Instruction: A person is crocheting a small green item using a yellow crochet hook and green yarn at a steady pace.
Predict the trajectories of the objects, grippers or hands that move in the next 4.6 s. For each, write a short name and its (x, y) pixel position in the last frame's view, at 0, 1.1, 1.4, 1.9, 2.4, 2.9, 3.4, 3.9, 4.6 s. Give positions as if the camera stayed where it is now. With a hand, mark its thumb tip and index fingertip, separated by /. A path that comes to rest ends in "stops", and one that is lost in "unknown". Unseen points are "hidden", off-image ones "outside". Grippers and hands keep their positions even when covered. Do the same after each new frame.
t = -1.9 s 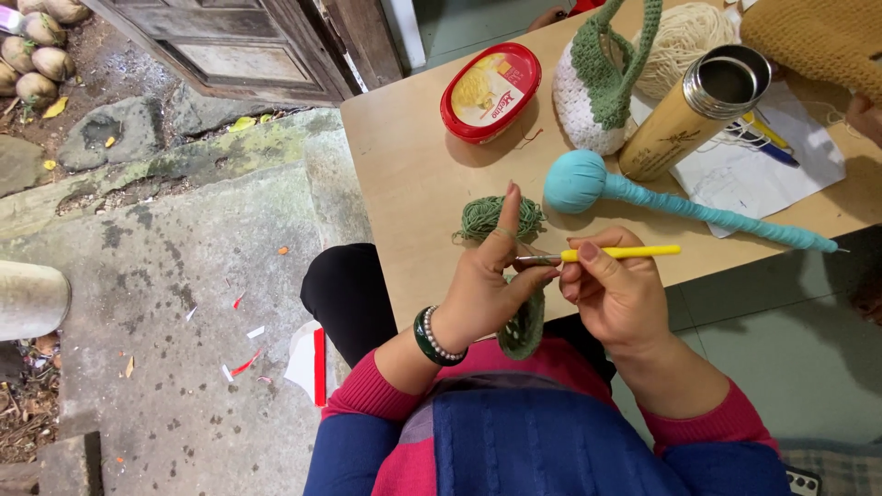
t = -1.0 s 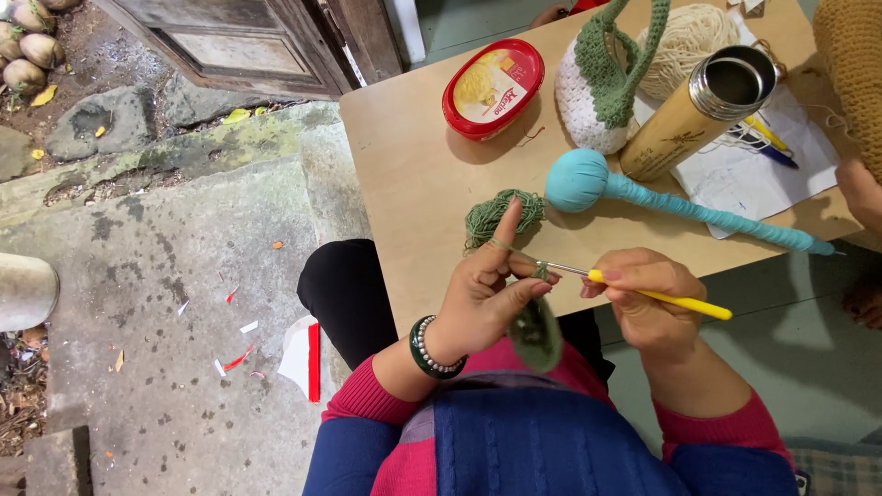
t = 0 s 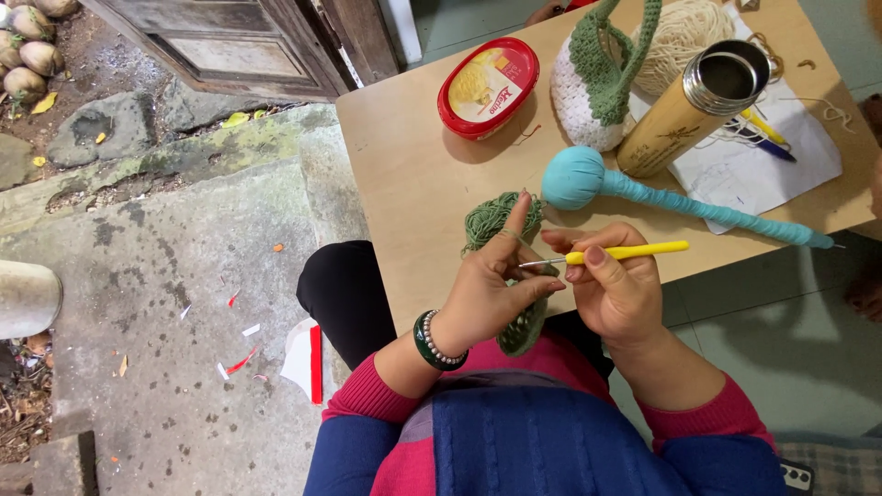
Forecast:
yellow crochet hook: (606, 254) (595, 253) (578, 259) (624, 286) (639, 287) (596, 256) (597, 261) (631, 292) (626, 284)
small green crochet piece: (522, 317) (526, 300) (527, 298) (507, 321) (506, 315) (525, 293) (530, 290) (509, 313) (521, 294)
left hand: (554, 283)/(521, 197) (543, 256)/(513, 188) (541, 252)/(498, 198) (534, 278)/(521, 211) (533, 284)/(537, 219) (535, 258)/(523, 207) (541, 260)/(525, 209) (533, 291)/(540, 235) (541, 284)/(552, 244)
right hand: (591, 249)/(585, 248) (583, 245)/(578, 239) (584, 254)/(570, 245) (604, 290)/(602, 278) (617, 291)/(611, 282) (587, 248)/(578, 241) (600, 262)/(594, 248) (606, 300)/(606, 288) (608, 287)/(596, 279)

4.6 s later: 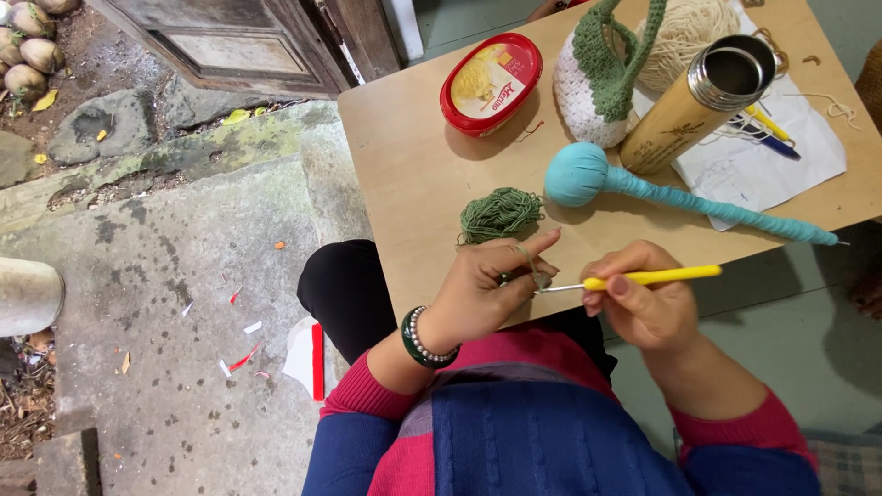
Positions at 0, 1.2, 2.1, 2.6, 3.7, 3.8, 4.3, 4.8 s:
yellow crochet hook: (630, 280) (631, 288) (645, 297) (607, 271) (599, 236) (608, 237) (618, 249) (624, 232)
small green crochet piece: (525, 289) (520, 306) (521, 291) (532, 308) (523, 306) (523, 304) (536, 305) (518, 296)
left hand: (545, 279)/(556, 239) (541, 287)/(546, 233) (533, 280)/(533, 291) (553, 272)/(549, 213) (538, 285)/(540, 216) (537, 277)/(534, 219) (543, 285)/(547, 238) (531, 277)/(535, 238)
right hand: (612, 283)/(600, 275) (612, 292)/(612, 282) (618, 305)/(611, 294) (591, 272)/(582, 264) (575, 238)/(574, 236) (581, 237)/(583, 238) (604, 245)/(602, 243) (597, 237)/(594, 233)

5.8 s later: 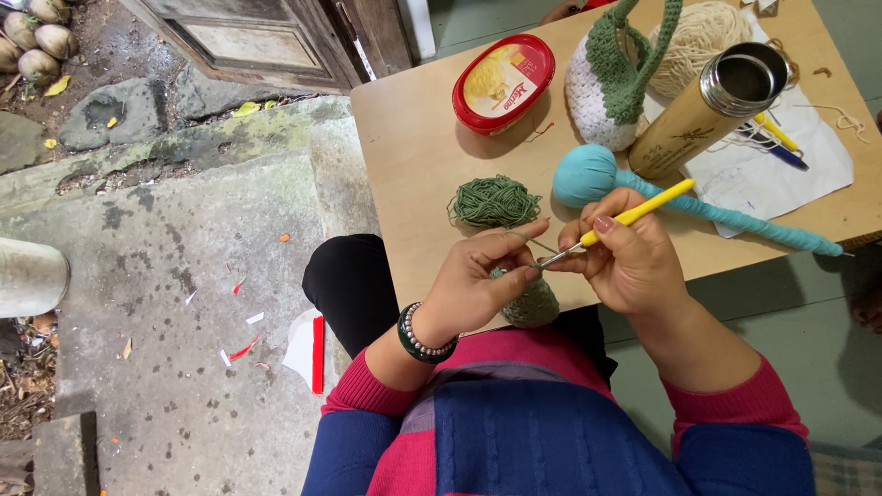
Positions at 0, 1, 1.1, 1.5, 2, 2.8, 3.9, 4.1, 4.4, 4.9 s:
yellow crochet hook: (616, 223) (631, 228) (633, 231) (632, 277) (616, 298) (645, 253) (559, 311) (571, 317) (596, 332) (609, 243)
small green crochet piece: (528, 298) (521, 296) (519, 297) (523, 295) (519, 294) (522, 302) (524, 315) (515, 318) (497, 297) (535, 273)
left hand: (533, 272)/(541, 224) (531, 274)/(542, 226) (530, 272)/(541, 224) (529, 272)/(543, 226) (527, 269)/(536, 217) (531, 266)/(537, 209) (530, 273)/(543, 214) (519, 272)/(544, 212) (513, 264)/(538, 212) (539, 267)/(537, 204)
right hand: (599, 222)/(598, 221) (604, 226)/(606, 223) (605, 229)/(605, 225) (587, 262)/(593, 256) (574, 275)/(577, 269) (615, 245)/(619, 243) (533, 289)/(532, 305) (543, 296)/(542, 310) (561, 319)/(555, 319) (599, 235)/(589, 233)

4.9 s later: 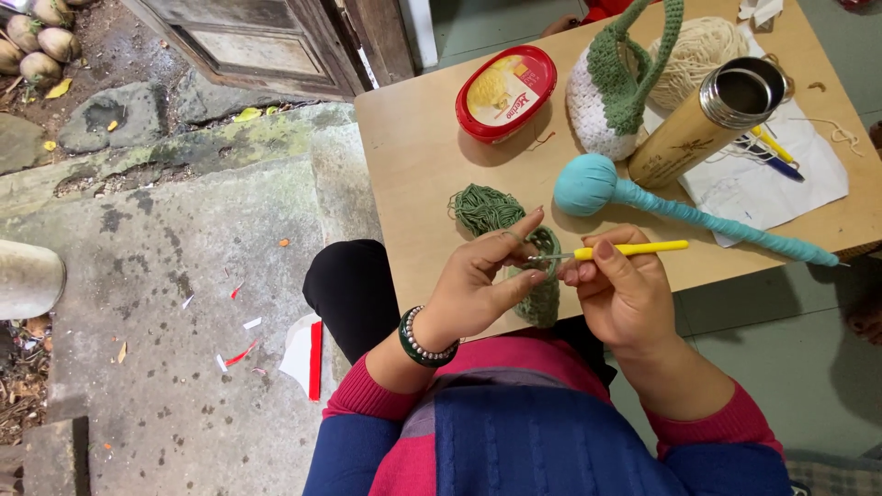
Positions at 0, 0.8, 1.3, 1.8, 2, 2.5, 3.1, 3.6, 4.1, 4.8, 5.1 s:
yellow crochet hook: (609, 252) (593, 260) (602, 247) (615, 247) (614, 245) (608, 248) (608, 250) (609, 251) (595, 261) (651, 285) (663, 284)
small green crochet piece: (537, 281) (539, 248) (545, 299) (535, 289) (537, 293) (535, 283) (539, 286) (539, 284) (544, 260) (529, 318) (540, 296)
left hand: (541, 274)/(539, 213) (550, 255)/(522, 211) (553, 274)/(524, 191) (547, 270)/(523, 193) (544, 269)/(528, 190) (540, 268)/(531, 190) (536, 268)/(534, 194) (553, 268)/(531, 187) (558, 259)/(521, 218) (553, 284)/(519, 192) (549, 286)/(537, 199)
right hand: (600, 244)/(590, 242) (585, 252)/(580, 245) (591, 239)/(587, 230) (599, 237)/(593, 230) (598, 236)/(593, 230) (600, 238)/(595, 237) (606, 239)/(597, 238) (605, 241)/(598, 240) (598, 255)/(588, 249) (624, 289)/(622, 281) (632, 290)/(629, 281)

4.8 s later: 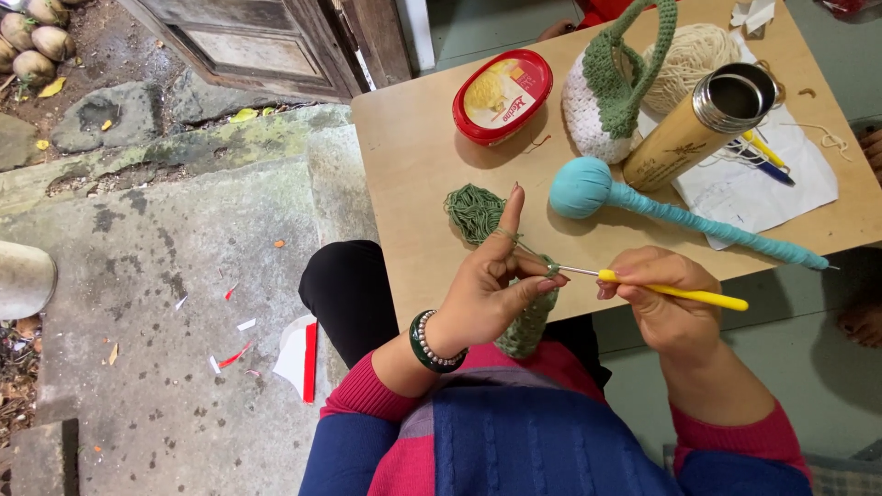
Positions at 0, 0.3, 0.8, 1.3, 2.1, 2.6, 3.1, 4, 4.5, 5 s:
yellow crochet hook: (648, 285) (659, 283) (608, 250) (601, 259) (641, 294) (636, 278) (614, 240) (647, 273) (655, 251) (667, 261)
small green crochet piece: (528, 317) (539, 296) (539, 298) (541, 291) (537, 303) (535, 312) (536, 305) (545, 289) (560, 313) (544, 294)
left hand: (551, 283)/(518, 192) (548, 286)/(536, 199) (562, 278)/(532, 188) (554, 264)/(517, 183) (550, 279)/(531, 208) (554, 283)/(559, 215) (558, 275)/(546, 201) (565, 271)/(535, 186) (560, 285)/(547, 205) (553, 286)/(531, 202)
right hand: (621, 289)/(619, 281) (630, 290)/(626, 281) (596, 243)/(589, 242) (591, 247)/(586, 246) (615, 301)/(616, 292) (619, 283)/(607, 280) (607, 236)/(605, 235) (612, 264)/(617, 259) (646, 250)/(645, 243) (634, 262)/(638, 254)

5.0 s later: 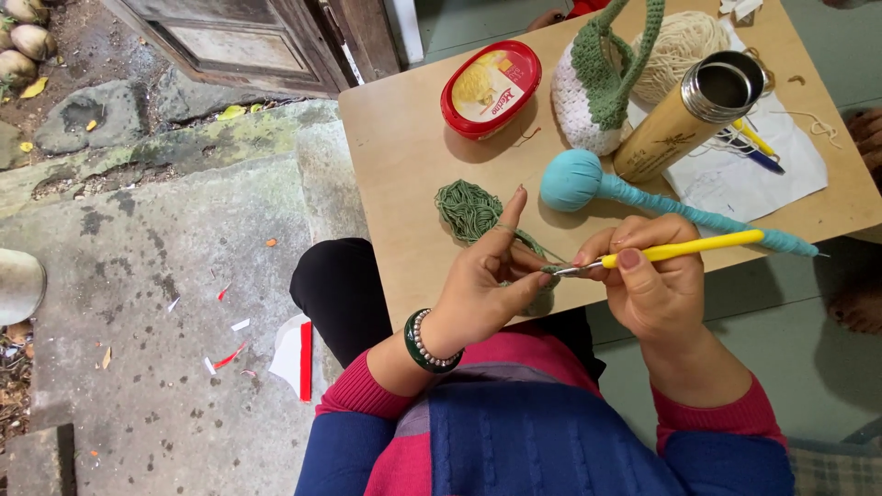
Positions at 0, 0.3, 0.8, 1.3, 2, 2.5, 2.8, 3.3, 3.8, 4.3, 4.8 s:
yellow crochet hook: (657, 254) (657, 252) (659, 268) (641, 305) (571, 304) (599, 330) (623, 316) (611, 252) (601, 253) (583, 257) (625, 270)
small green crochet piece: (535, 289) (535, 316) (536, 294) (533, 272) (535, 299) (519, 318) (520, 312) (539, 297) (539, 304) (536, 232) (528, 311)
left hand: (544, 280)/(520, 196) (546, 275)/(521, 194) (544, 277)/(523, 198) (538, 270)/(529, 204) (546, 278)/(522, 199) (534, 274)/(548, 205) (527, 267)/(544, 205) (552, 275)/(518, 180) (549, 267)/(520, 178) (553, 251)/(495, 208) (541, 261)/(500, 188)
right hand: (624, 255)/(628, 246) (631, 252)/(638, 244) (623, 259)/(634, 254) (596, 281)/(603, 275) (549, 277)/(548, 288) (567, 312)/(563, 319) (588, 314)/(582, 302) (596, 245)/(588, 240) (588, 247)/(579, 241) (585, 254)/(574, 246) (600, 274)/(598, 258)

